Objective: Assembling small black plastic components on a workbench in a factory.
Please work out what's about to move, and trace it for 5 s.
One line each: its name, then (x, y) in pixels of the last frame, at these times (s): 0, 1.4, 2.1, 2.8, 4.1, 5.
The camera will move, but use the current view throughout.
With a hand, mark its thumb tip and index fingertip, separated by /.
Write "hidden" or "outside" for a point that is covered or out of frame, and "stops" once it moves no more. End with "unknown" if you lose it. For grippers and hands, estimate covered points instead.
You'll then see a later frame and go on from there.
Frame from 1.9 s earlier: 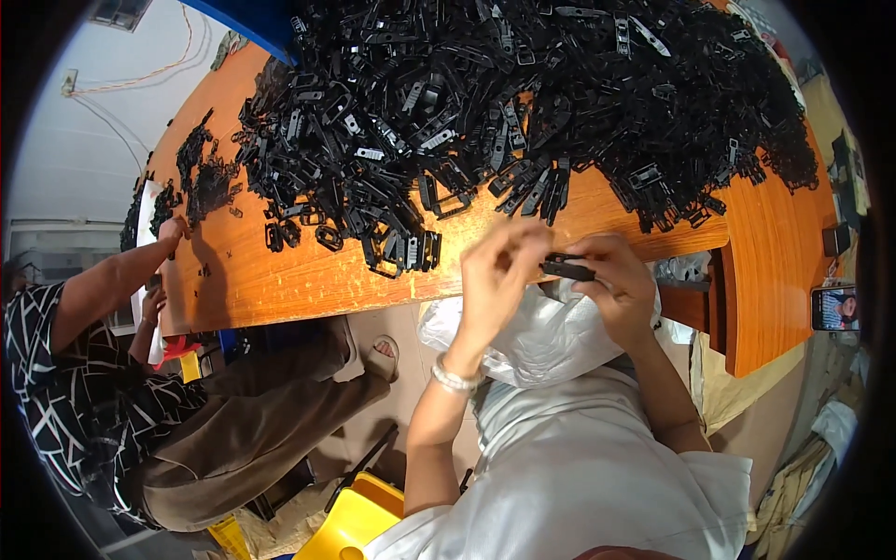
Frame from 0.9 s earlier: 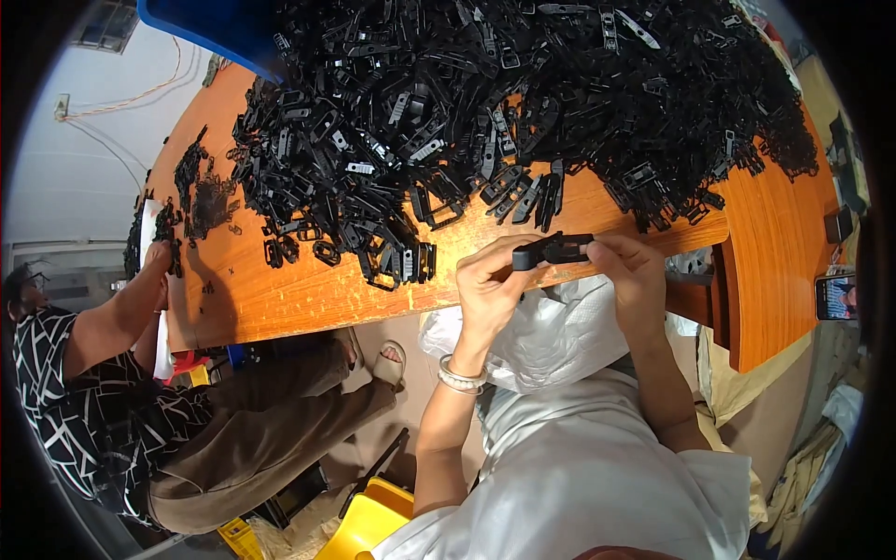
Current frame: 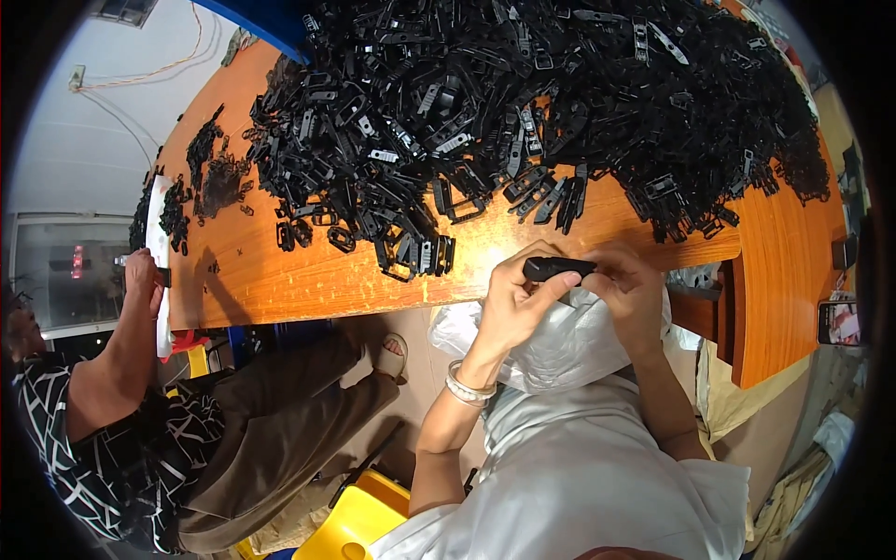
black plastic buckle piece: (571, 270) (550, 268) (552, 260) (567, 276) (562, 309) hidden
black plastic lever: (552, 266) (536, 265) (538, 257) (556, 278) (558, 313) hidden
black plastic base frame: hidden hidden (470, 173) (548, 257) (559, 309) hidden
left hand: (572, 279)/(570, 274) (468, 166)/(471, 155) (479, 156)/(459, 143) (534, 276)/(534, 243) (523, 293)/(523, 261) (537, 254)/(527, 248)
right hand: (585, 275)/(589, 257) (559, 269)/(559, 255) (562, 261)/(559, 250) (577, 282)/(575, 260) (592, 294)/(580, 278) (617, 233)/(617, 224)

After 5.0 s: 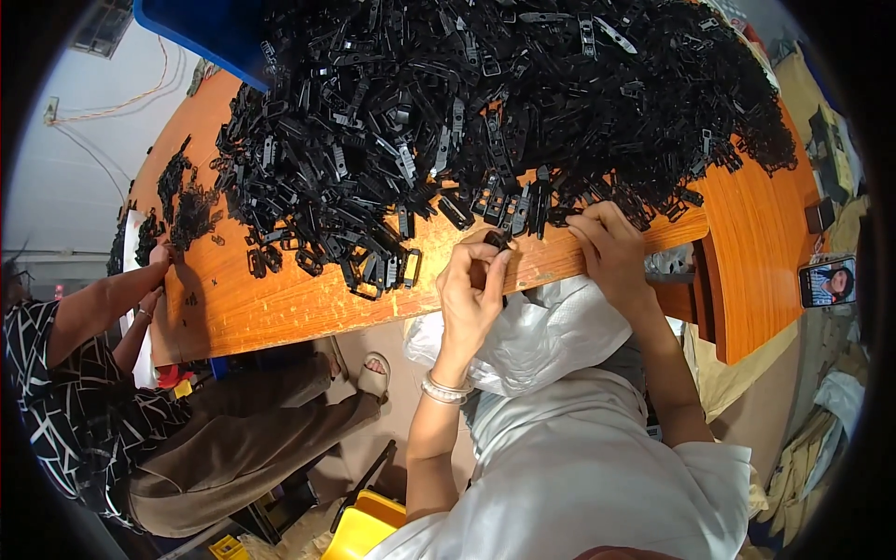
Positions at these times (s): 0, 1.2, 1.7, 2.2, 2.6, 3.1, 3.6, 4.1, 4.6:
small black plastic insert: (497, 242) (539, 270) hidden hidden hidden hidden hidden hidden hidden
black rectangular buckle loop: (574, 221) (544, 268) (583, 261) (547, 253) (534, 263) (523, 275) (525, 275) (519, 272) (529, 265)
black plastic lever: hidden hidden hidden (475, 221) (520, 256) (503, 275) (512, 277) (505, 272) (516, 266)
black plastic base frame: hidden hidden hidden hidden hidden hidden hidden (380, 145) (478, 238)
left hand: (500, 259)/(489, 253) (542, 288)/(543, 253) (489, 222)/(489, 211) (470, 243)/(466, 244) (497, 261)/(513, 271) (516, 271)/(517, 284) (387, 147)/(387, 154) (375, 151)/(370, 156) (486, 249)/(484, 220)
right hand: (579, 228)/(578, 220) (557, 288)/(552, 281) (597, 265)/(595, 256) (567, 261)/(565, 250) (552, 267)/(550, 260) (536, 282)/(533, 261) (544, 277)/(537, 258) (535, 276)/(530, 260) (549, 266)/(539, 248)

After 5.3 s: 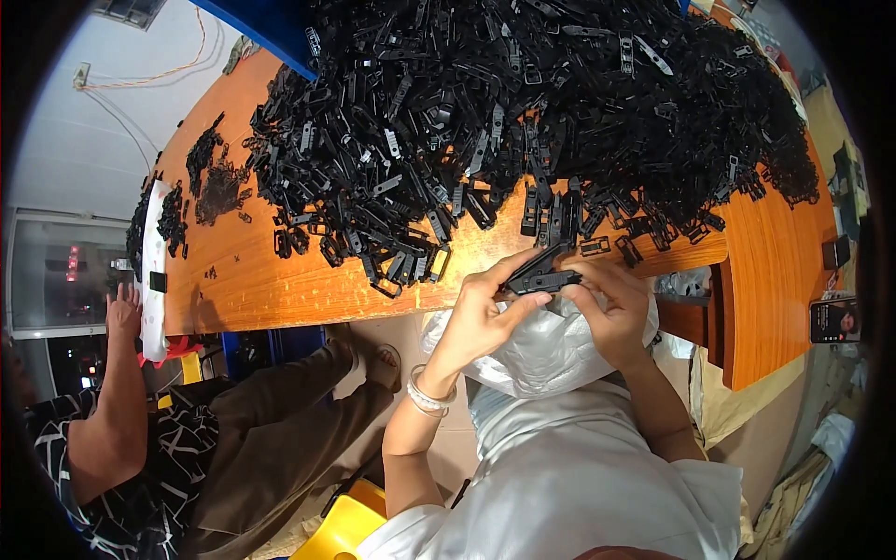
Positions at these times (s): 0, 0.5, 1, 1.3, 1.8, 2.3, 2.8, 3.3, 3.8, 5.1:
black rectangular buckle loop: (554, 281) (550, 286) (544, 314) hidden hidden hidden hidden hidden hidden hidden
black plastic lever: (543, 283) (544, 288) (542, 317) hidden hidden hidden hidden hidden hidden hidden
black plastic base frame: (533, 265) (544, 278) (544, 314) hidden hidden hidden hidden hidden hidden hidden
black rectangular buckle loop: (629, 251) (629, 251) (629, 251) (629, 251) (629, 251) (629, 251) (629, 251) (623, 255) (621, 264) (561, 283)
left hand: (540, 302)/(537, 245) (548, 309)/(548, 272) (513, 440)/(494, 405) (535, 468)/(533, 426) (481, 512)/(483, 492) (429, 534)/(421, 543) outside outside outside (359, 298)/(441, 362)
right hand: (573, 286)/(571, 259) (575, 286)/(568, 259) (560, 323)/(555, 307) (559, 332)/(555, 321) (551, 339)/(546, 330) (544, 344)/(539, 336) (554, 336)/(552, 331) (624, 265)/(632, 260) (618, 274)/(626, 270) (568, 299)/(573, 290)

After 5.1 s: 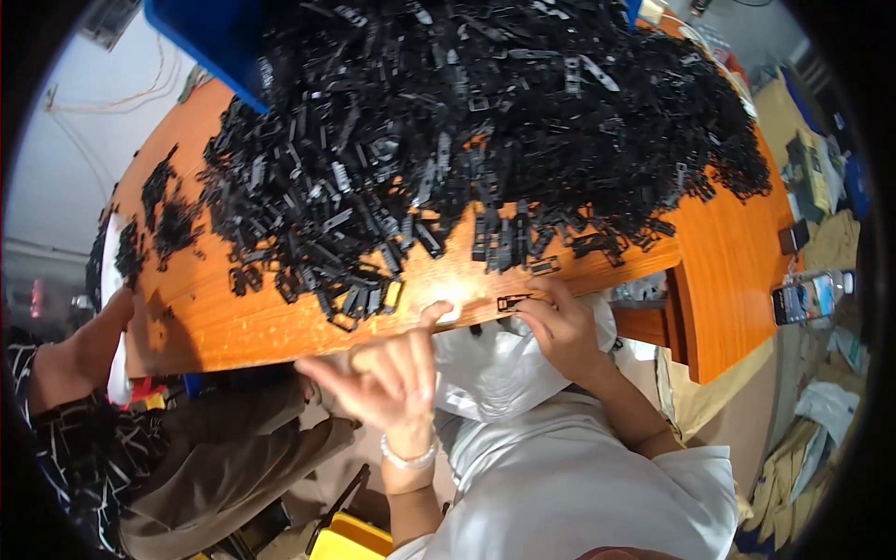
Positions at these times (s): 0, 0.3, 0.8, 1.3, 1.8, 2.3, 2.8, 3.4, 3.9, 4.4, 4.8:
black rectangular buckle loop: (514, 302) (496, 294) (500, 292) (505, 298) (498, 296) (501, 294) (497, 305) (535, 303) (523, 297) (507, 290) (500, 294)
small black plastic insert: hidden hidden hidden hidden hidden (392, 252) (485, 299) hidden hidden hidden hidden
black plastic lever: hidden hidden hidden hidden hidden hidden hidden hidden (477, 235) (472, 256) (485, 286)
left hand: (315, 331)/(400, 390) (310, 345)/(397, 342) unknown
right hand: (523, 317)/(526, 308) (510, 307)/(506, 295) (516, 307)/(515, 297) (496, 310)/(508, 296) (506, 310)/(506, 299) (508, 309)/(510, 298) (511, 321)/(504, 307) (547, 315)/(547, 304) (541, 308)/(539, 300) (527, 290)/(524, 285) (515, 293)/(517, 290)

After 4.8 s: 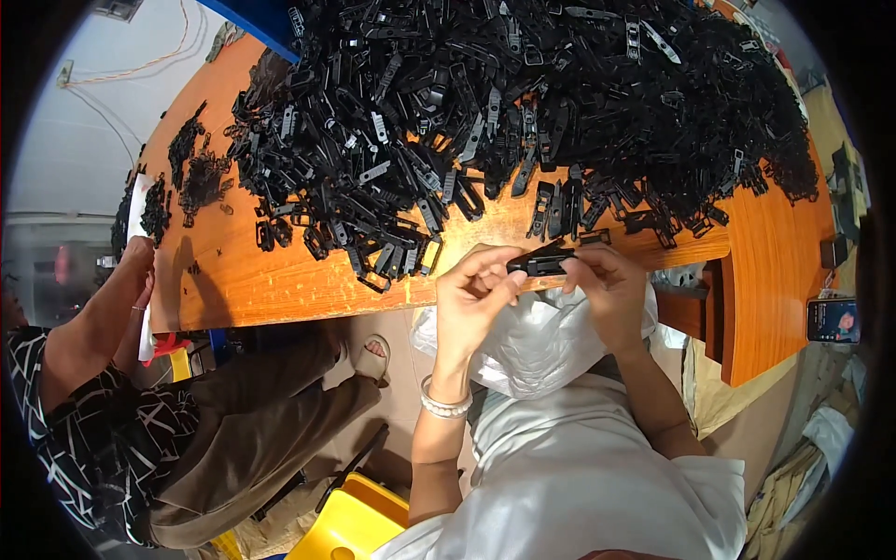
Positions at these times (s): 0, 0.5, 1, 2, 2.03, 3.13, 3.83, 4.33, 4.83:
black rectangular buckle loop: (549, 266) (542, 279) (543, 272) (544, 274) (544, 277) (544, 309) hidden hidden hidden
black plastic lever: (533, 256) (524, 277) (529, 272) (532, 274) (531, 277) (536, 310) hidden hidden hidden
black plastic base frame: hidden hidden hidden (449, 201) (462, 215) (538, 303) hidden hidden hidden
black rectangular buckle loop: (594, 238) (594, 238) (594, 238) (594, 238) (594, 238) (594, 238) (612, 247) (557, 282) (581, 268)
small black plastic insert: hidden hidden hidden hidden hidden hidden (468, 206) (542, 284) hidden
left hand: (521, 275)/(518, 253) (545, 281)/(544, 281) (418, 173)/(420, 164) (447, 186)/(452, 182) (461, 201)/(468, 195) (534, 321)/(536, 281) (475, 217)/(466, 204) (556, 302)/(546, 238) (538, 213)/(533, 211)
right hand: (564, 267)/(566, 263) (554, 285)/(554, 264) (558, 274)/(552, 259) (562, 280)/(559, 261) (562, 282)/(558, 263) (565, 306)/(557, 285) (619, 262)/(623, 253) (571, 299)/(565, 284) (598, 280)/(594, 270)

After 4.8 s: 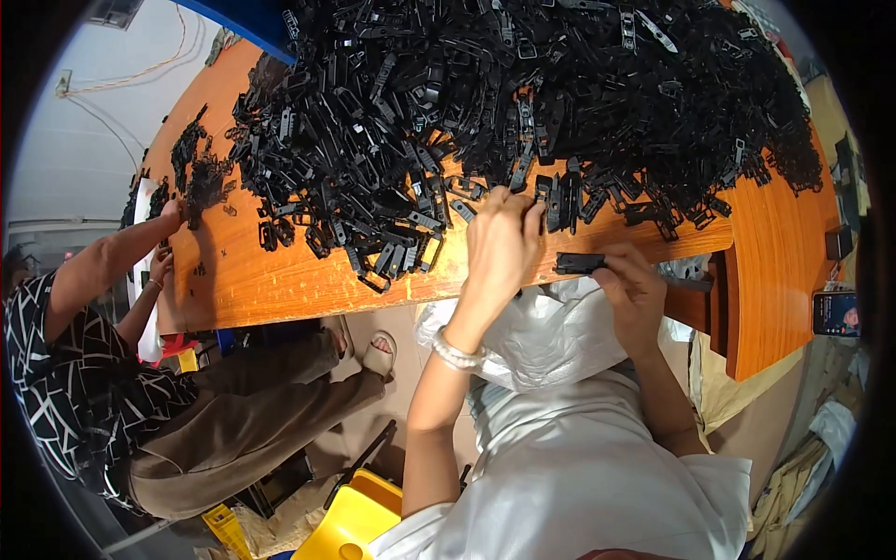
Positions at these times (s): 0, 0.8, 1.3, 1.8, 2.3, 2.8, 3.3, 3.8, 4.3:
black rectangular buckle loop: (580, 262) (584, 258) (572, 267) (569, 277) (569, 269) (550, 279) (550, 267) (556, 283) (548, 296)
black plastic lever: (540, 200) (558, 258) (560, 252) (550, 268) (562, 271) (538, 279) (539, 266) (547, 286) (542, 298)
black plastic base frame: hidden hidden hidden hidden hidden hidden (468, 204) (543, 263) (541, 290)
left hand: (536, 207)/(532, 205) (535, 260)/(550, 242) (528, 256)/(541, 237) (557, 276)/(566, 271) (531, 266)/(531, 258) (425, 188)/(415, 192) (472, 221)/(466, 193) (520, 308)/(530, 256) (540, 318)/(535, 278)
right hand: (598, 274)/(594, 263) (602, 254)/(591, 259) (590, 268)/(585, 264) (578, 286)/(585, 279) (578, 277)/(574, 257) (566, 281)/(561, 264) (568, 271)/(563, 251) (569, 289)/(563, 264) (568, 298)/(560, 269)

